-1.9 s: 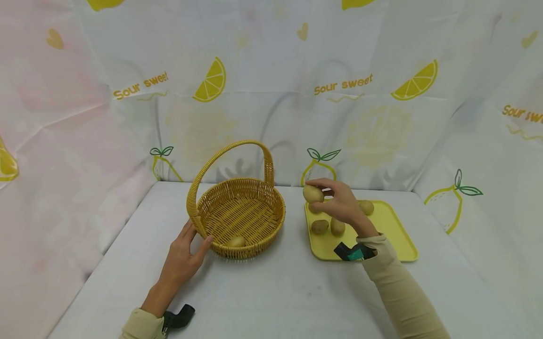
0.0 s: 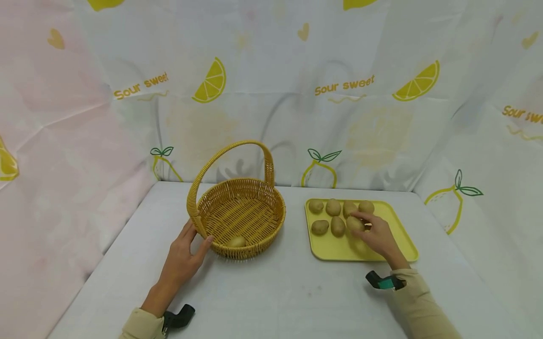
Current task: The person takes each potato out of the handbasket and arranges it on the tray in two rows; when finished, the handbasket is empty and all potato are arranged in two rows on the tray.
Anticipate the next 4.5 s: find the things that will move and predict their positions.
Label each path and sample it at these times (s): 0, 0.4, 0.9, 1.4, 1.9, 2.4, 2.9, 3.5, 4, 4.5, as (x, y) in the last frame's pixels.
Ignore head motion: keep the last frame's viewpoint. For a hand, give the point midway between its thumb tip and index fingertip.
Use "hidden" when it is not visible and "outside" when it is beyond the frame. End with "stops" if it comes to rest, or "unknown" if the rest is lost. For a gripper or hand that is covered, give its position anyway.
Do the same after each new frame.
right hand: (348, 223) (350, 226) (353, 224) (341, 212) (297, 208) (265, 210) (238, 220) (224, 236) (224, 245) (225, 236)

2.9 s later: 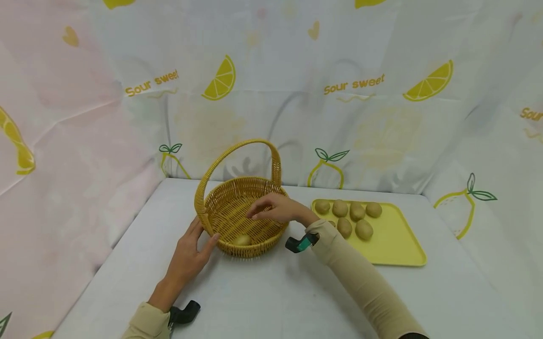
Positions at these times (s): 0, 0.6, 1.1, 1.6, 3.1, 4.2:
potato: (243, 241) (243, 241) (241, 240) (240, 231) (268, 198) (300, 202)
right hand: (244, 219) (230, 234) (230, 243) (231, 234) (257, 202) (291, 204)

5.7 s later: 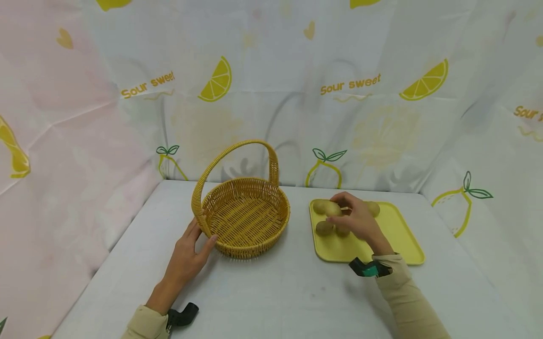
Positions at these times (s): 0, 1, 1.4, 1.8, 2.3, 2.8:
potato: (332, 209) (363, 201) (369, 204) (370, 211) (377, 223) (376, 222)
right hand: (324, 211) (355, 202) (361, 204) (363, 209) (372, 218) (371, 220)

